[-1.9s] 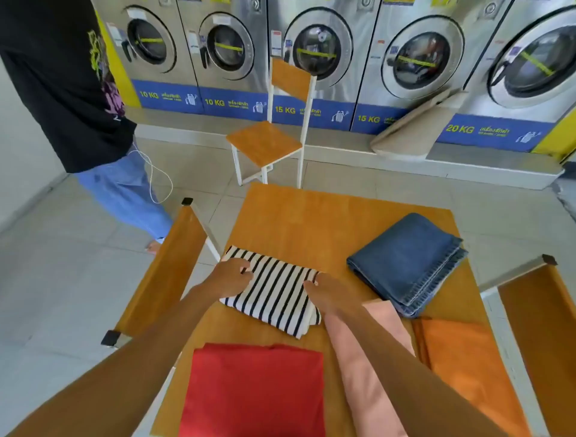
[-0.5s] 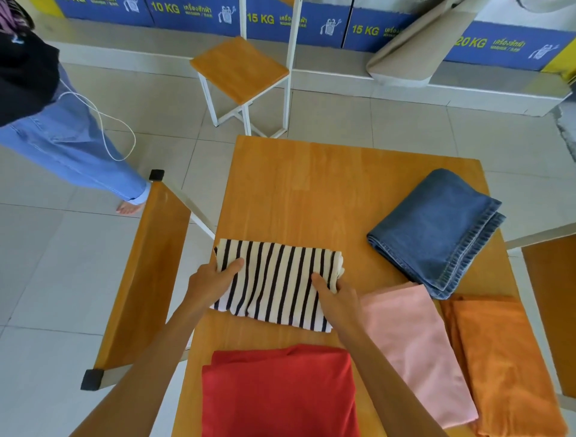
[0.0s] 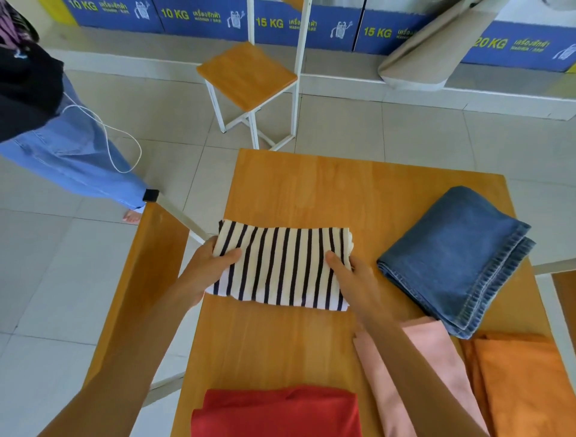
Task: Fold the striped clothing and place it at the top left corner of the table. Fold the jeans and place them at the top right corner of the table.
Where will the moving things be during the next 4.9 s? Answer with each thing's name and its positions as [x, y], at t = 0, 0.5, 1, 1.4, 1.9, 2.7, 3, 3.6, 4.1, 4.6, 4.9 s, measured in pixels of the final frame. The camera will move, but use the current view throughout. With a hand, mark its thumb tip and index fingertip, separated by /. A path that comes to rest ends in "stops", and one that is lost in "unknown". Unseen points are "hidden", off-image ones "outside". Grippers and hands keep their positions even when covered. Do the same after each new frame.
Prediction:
black and white striped clothing: [282, 266] [288, 174] [290, 178] stops
folded blue jeans: [457, 259] [457, 259] [457, 259] [457, 259] [457, 259] [457, 259] [457, 259] [442, 257] [432, 248] [438, 239] [423, 183]
left hand: [241, 251]/[231, 238] [244, 171]/[234, 164] [243, 176]/[230, 166] [274, 161]/[272, 145] [282, 172]/[274, 153] [330, 226]/[323, 201] [359, 251]/[350, 235] [415, 272]/[392, 269] [398, 241]/[386, 250] [409, 226]/[392, 225] [381, 179]/[377, 182]
right hand: [329, 253]/[329, 254] [333, 165]/[337, 173] [333, 178]/[333, 189] [317, 148]/[321, 132] [308, 169]/[313, 155] [349, 228]/[351, 214] [389, 247]/[388, 238] [479, 224]/[486, 213] [478, 229]/[499, 234] [485, 233]/[491, 261] [464, 180]/[465, 203]

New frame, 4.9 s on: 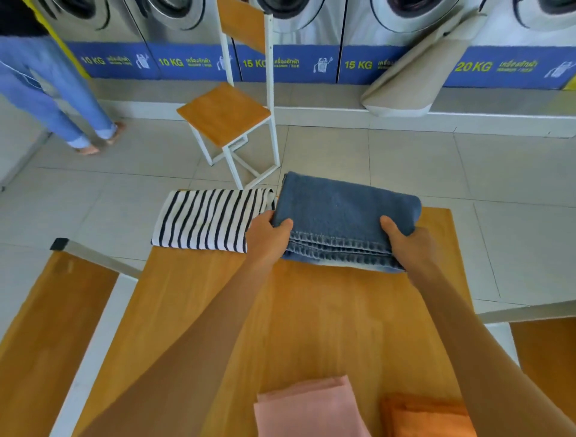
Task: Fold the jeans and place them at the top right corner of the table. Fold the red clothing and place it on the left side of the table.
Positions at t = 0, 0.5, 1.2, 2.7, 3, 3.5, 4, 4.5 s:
left hand: [288, 221]/[288, 223] [285, 242]/[281, 233] [262, 331]/[247, 306] outside outside outside outside outside
right hand: [382, 219]/[390, 243] [371, 229]/[383, 238] [323, 327]/[343, 299] outside outside outside outside outside

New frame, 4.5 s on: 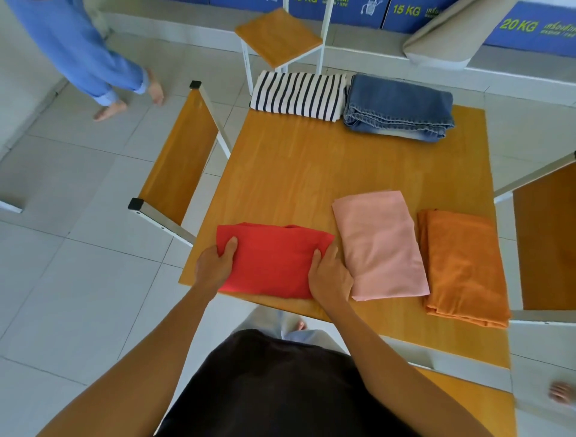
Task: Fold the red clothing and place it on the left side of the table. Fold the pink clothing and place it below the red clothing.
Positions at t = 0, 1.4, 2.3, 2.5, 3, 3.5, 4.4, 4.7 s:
folded red clothing: [272, 260] [284, 136] stops
folded pink clothing: [381, 244] [381, 244] [381, 244] [381, 244] [381, 244] [350, 259] [314, 242] [287, 236]
left hand: [235, 235]/[232, 251] [242, 104]/[246, 115] [257, 134]/[237, 119] [271, 166]/[252, 145] [341, 194]/[337, 174] [331, 224]/[321, 213] [278, 202]/[276, 219] [247, 198]/[241, 209]
right hand: [320, 249]/[332, 247] [320, 131]/[321, 136] [320, 136]/[328, 143] [325, 149]/[333, 150] [376, 222]/[398, 216] [383, 260]/[422, 273] [366, 227]/[359, 249] [336, 219]/[332, 237]

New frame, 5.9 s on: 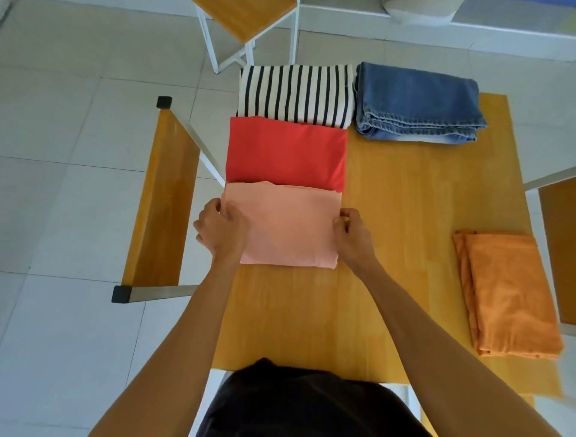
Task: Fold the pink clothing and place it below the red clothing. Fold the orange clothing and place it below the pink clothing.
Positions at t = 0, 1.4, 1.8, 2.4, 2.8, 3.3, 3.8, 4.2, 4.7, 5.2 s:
folded orange clothing: [508, 293] [501, 293] [474, 294] [449, 295] [441, 294] [419, 296] [429, 294] [415, 312] [413, 319] [334, 321]
left hand: [227, 202]/[219, 201] [496, 311]/[498, 287] [458, 311]/[456, 290] [443, 316]/[428, 322] [443, 319]/[414, 309] [398, 315]/[380, 309] [456, 329]/[423, 334] [404, 281]/[367, 268] [389, 303]/[371, 307] [291, 304]/[269, 295]
right hand: [339, 217]/[337, 213] outside [508, 314]/[510, 320] [478, 319]/[471, 306] [467, 317]/[453, 318] [485, 293]/[492, 281] [433, 279]/[438, 237] [442, 285]/[432, 257] [454, 306]/[469, 309] [394, 303]/[393, 306]

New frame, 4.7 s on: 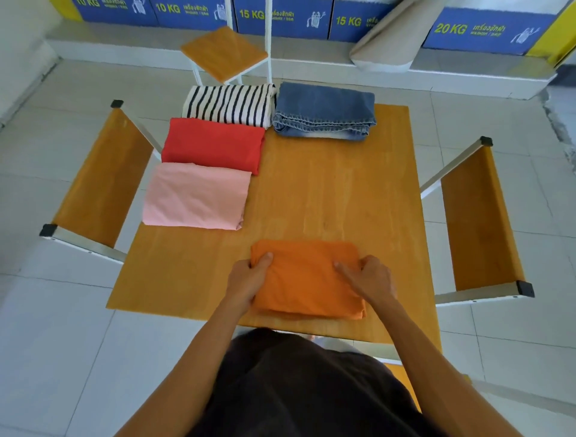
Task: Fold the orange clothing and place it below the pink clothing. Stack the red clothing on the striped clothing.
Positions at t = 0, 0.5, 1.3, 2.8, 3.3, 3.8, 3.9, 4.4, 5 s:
folded orange clothing: [307, 278] [231, 269] [190, 261] [189, 269] stops
left hand: [270, 252]/[264, 263] [179, 242]/[176, 247] [125, 234]/[135, 241] [167, 253]/[167, 235] [159, 209]/[166, 204] [165, 165]/[170, 160] [165, 154]/[169, 148] [181, 130]/[175, 144] [184, 130]/[185, 144]
right hand: [334, 261]/[357, 271] [266, 246]/[271, 253] [229, 250]/[231, 255] [226, 262]/[234, 241] [225, 214]/[236, 203] [228, 167]/[236, 164] [231, 158]/[238, 157] [241, 141]/[259, 151] [244, 140]/[247, 158]

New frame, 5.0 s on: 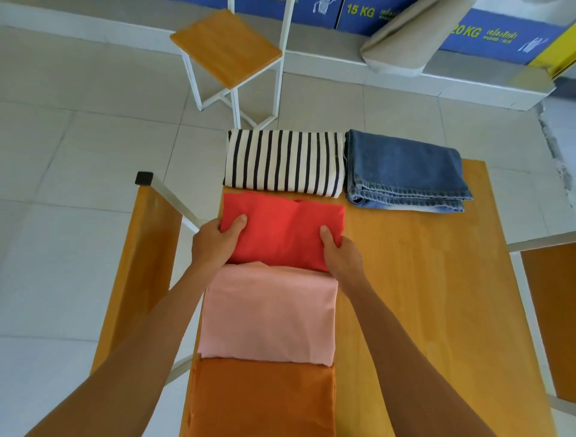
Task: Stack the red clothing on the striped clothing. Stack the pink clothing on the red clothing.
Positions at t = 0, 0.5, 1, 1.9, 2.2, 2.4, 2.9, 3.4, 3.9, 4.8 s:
folded red clothing: [283, 231] [286, 146] [283, 146] [287, 156] stops
folded pink clothing: [269, 314] [269, 314] [269, 314] [269, 314] [269, 314] [269, 314] [269, 314] [275, 313] [286, 313] [292, 146]
left hand: [243, 213]/[234, 221] [232, 119]/[228, 126] [225, 133]/[227, 136] [273, 131]/[274, 124] [275, 142]/[269, 127] [272, 150]/[265, 131] [238, 269]/[223, 250] [229, 292]/[212, 303] [244, 288]/[231, 299] [238, 113]/[239, 120]
right hand: [324, 226]/[323, 244] [336, 143]/[331, 151] [337, 144]/[333, 150] [295, 141]/[301, 126] [295, 151]/[309, 132] [301, 155]/[315, 136] [314, 271]/[324, 257] [316, 293]/[334, 308] [326, 292]/[327, 299] [349, 129]/[346, 142]

